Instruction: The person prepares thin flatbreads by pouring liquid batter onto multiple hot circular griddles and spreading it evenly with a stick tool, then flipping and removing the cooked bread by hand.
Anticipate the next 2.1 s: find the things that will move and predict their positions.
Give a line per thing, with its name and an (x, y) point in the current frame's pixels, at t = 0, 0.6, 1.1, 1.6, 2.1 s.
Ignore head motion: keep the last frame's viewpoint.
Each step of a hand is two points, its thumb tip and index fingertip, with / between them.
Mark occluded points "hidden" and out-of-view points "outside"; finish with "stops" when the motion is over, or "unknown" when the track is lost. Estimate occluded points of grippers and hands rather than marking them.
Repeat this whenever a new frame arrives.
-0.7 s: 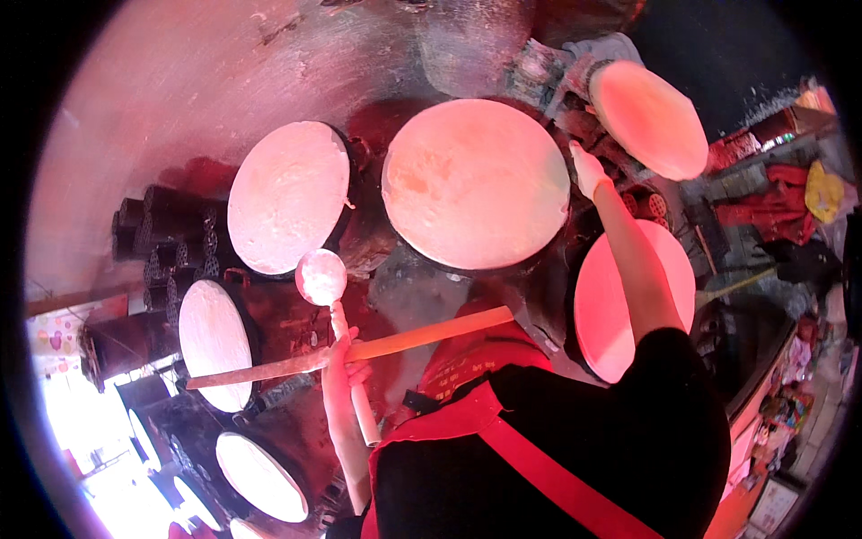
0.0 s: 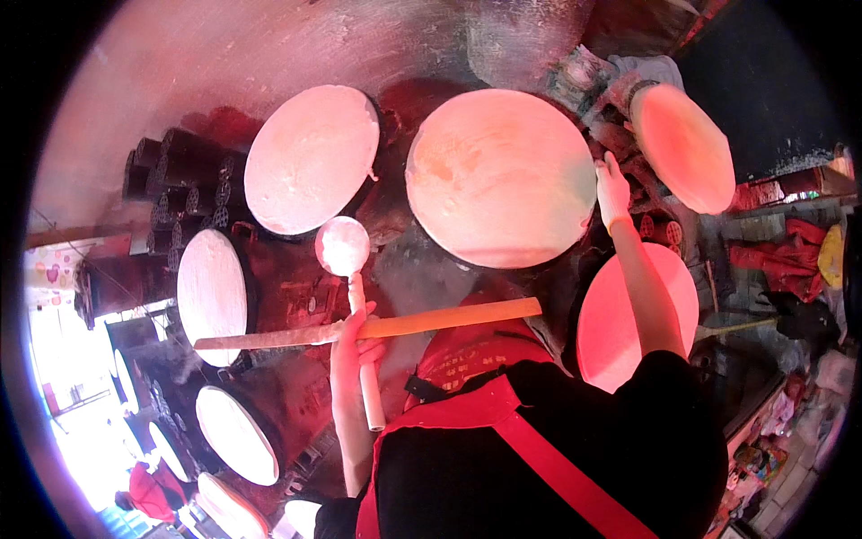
metal ladle with pale handle: (357, 296) (339, 323) (322, 332) (364, 325) (385, 385)
long flat wooden stick: (369, 329) (343, 352) (323, 359) (381, 352) (416, 406)
round thin cooked flatbread: (501, 178) (512, 171) (517, 151) (757, 142) (687, 148)
left hand: (360, 311)/(370, 305) (343, 337)/(354, 331) (325, 346)/(337, 341) (361, 341)/(373, 330) (379, 408)/(393, 389)
right hand: (601, 162)/(612, 152) (600, 157)/(609, 147) (619, 125)/(613, 118) (790, 118)/(789, 101) (677, 192)/(685, 178)

